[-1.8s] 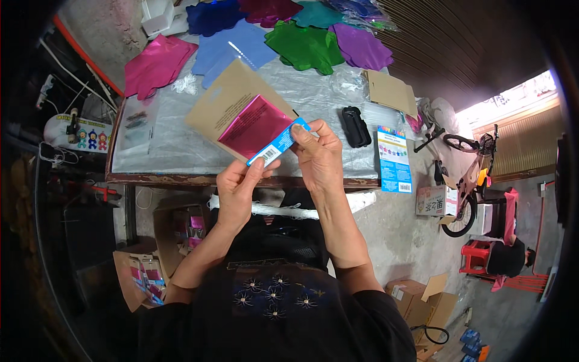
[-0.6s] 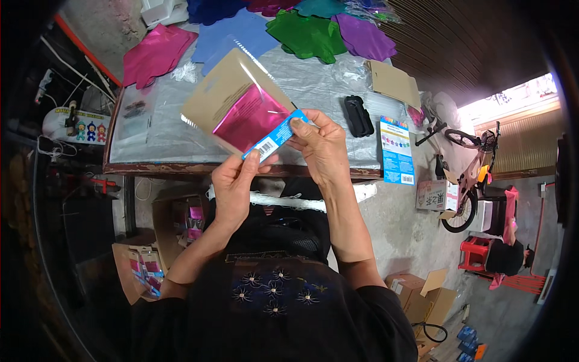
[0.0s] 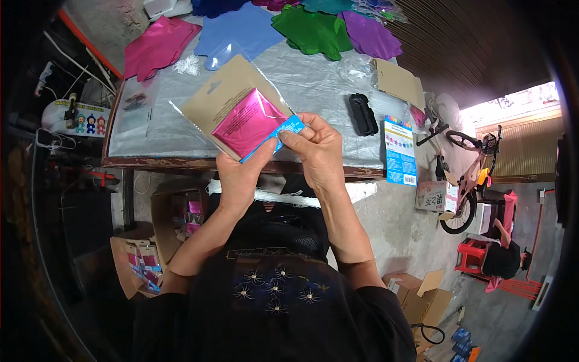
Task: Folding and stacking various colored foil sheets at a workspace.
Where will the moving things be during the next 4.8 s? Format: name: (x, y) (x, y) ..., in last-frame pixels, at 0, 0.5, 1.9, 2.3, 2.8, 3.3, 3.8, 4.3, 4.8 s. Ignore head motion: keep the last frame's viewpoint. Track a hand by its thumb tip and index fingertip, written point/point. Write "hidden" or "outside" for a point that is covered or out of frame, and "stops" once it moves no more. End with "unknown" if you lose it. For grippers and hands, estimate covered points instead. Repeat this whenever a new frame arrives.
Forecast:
clear packet with cardboard backing and pink foil: (238, 112) (240, 113) (263, 103) (260, 97) (250, 100) (259, 100) (280, 113) (287, 121) (289, 122)
left hand: (272, 143)/(267, 130) (273, 152)/(273, 144) (266, 149)/(278, 140) (259, 143)/(273, 135) (257, 142)/(265, 137) (277, 153)/(281, 149) (223, 95)/(227, 90) (239, 103)/(245, 101) (243, 137)/(248, 91)
right hand: (286, 131)/(290, 117) (299, 123)/(296, 121) (318, 122)/(316, 118) (305, 130)/(305, 124) (289, 131)/(293, 132) (295, 140)/(292, 139) (321, 139)/(320, 140) (329, 143)/(328, 141) (334, 140)/(333, 139)

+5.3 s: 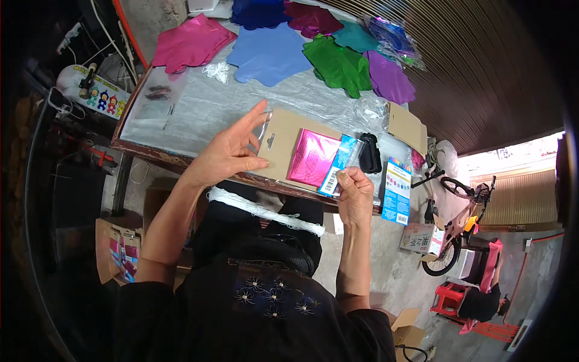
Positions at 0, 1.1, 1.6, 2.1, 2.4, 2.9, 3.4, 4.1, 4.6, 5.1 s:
clear packet with cardboard backing and pink foil: (305, 152) (301, 153) (302, 151) (301, 136) (300, 139) (264, 125) (270, 132) (264, 129) (264, 131) (265, 135)
thin clear plastic straw: hidden hidden hidden hidden hidden hidden hidden hidden (307, 154) (309, 137)
left hand: (265, 164)/(268, 110) (255, 137)/(265, 126) (333, 208)/(294, 102) (273, 145)/(283, 135) (265, 144)/(277, 134) (239, 128)/(245, 118) (274, 149)/(266, 126) (287, 144)/(281, 140) (286, 143)/(282, 142) (289, 153)/(288, 142)
right hand: (341, 173)/(341, 172) (341, 169)/(337, 165) (324, 164)/(320, 160) (334, 162)/(332, 156) (330, 166)/(329, 159) (343, 155)/(343, 151) (403, 160)/(403, 154) (405, 156)/(405, 152) (324, 164)/(325, 160) (319, 141)/(321, 138)

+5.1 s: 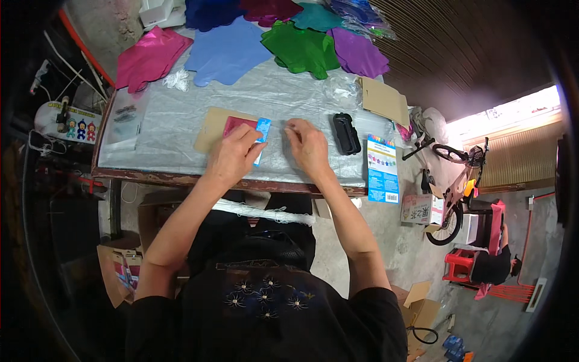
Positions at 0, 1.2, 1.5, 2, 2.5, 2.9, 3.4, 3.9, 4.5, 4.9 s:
clear packet with cardboard backing and pink foil: (232, 135) (232, 136) (232, 136) (233, 136) (233, 137) (233, 137) (233, 136) (232, 137) (236, 140) (256, 128)
right hand: (288, 131)/(291, 127) (378, 132)/(379, 123) (378, 128)/(377, 122) (329, 138)/(327, 131) (305, 144)/(304, 138) (297, 139)/(296, 132) (299, 132)/(299, 127) (334, 135)/(335, 134) (361, 133)/(363, 132) (290, 126)/(286, 140)

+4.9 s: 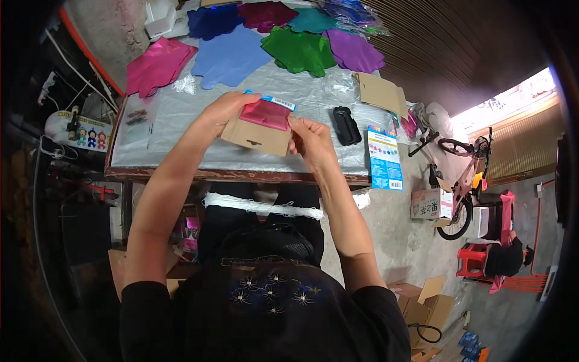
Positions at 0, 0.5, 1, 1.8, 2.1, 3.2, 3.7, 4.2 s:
clear packet with cardboard backing and pink foil: (260, 124) (263, 125) (272, 150) (273, 166) (261, 174) (266, 185) (275, 189) (232, 132)
left hand: (259, 96)/(262, 104) (247, 100)/(255, 104) (253, 120)/(259, 122) (263, 130)/(271, 129) (267, 141)/(271, 138) (272, 152)/(274, 152) (275, 151)/(279, 152) (228, 99)/(230, 98)
right hand: (291, 119)/(288, 133) (287, 111)/(285, 119) (298, 126)/(295, 133) (283, 129)/(282, 117) (282, 141)/(277, 129) (281, 143)/(282, 139) (314, 122)/(315, 122) (432, 208)/(433, 210)

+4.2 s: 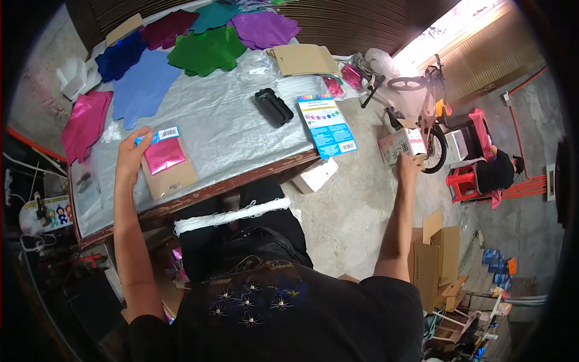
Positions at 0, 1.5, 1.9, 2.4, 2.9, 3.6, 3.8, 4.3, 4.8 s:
blue printed insert card: (327, 127) (302, 138) (312, 163) (266, 154) (247, 132) stops
right hand: (396, 150)/(398, 151) (342, 160)/(338, 163) (356, 164)/(349, 166) (304, 164)/(301, 165) (310, 166)/(308, 170) (367, 145)/(378, 144) (324, 131)/(345, 121) (306, 131)/(333, 120) (306, 133)/(333, 120)

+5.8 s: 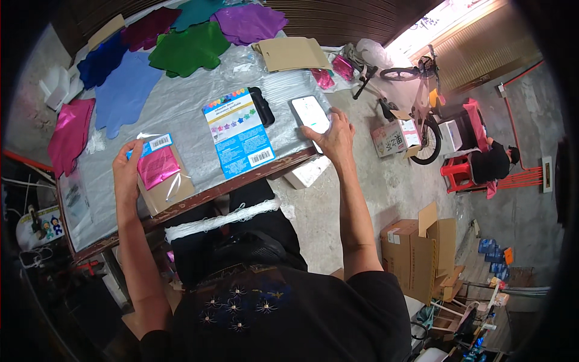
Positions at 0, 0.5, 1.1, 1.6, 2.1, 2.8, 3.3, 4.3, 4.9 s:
clear packet with cardboard backing and pink foil: (161, 172) (163, 172) (162, 171) (166, 165) (178, 163) (176, 169) (178, 166) (165, 144) (182, 162)
blue printed insert card: (238, 133) (238, 133) (253, 124) (305, 124) stops
left hand: (138, 142)/(142, 142) (138, 143)/(142, 141) (137, 142)/(141, 140) (139, 138)/(144, 136) (155, 138)/(160, 136) (146, 169)/(152, 155) (147, 142)/(144, 142) (141, 129)/(151, 129) (142, 156)/(163, 145)
right hand: (302, 131)/(330, 116) (304, 128)/(329, 115) (284, 131)/(289, 122) (324, 116)/(332, 104) (182, 133)/(176, 120) (193, 144)/(181, 139) (206, 147)/(189, 138) (181, 129)/(185, 137) (207, 154)/(206, 156)

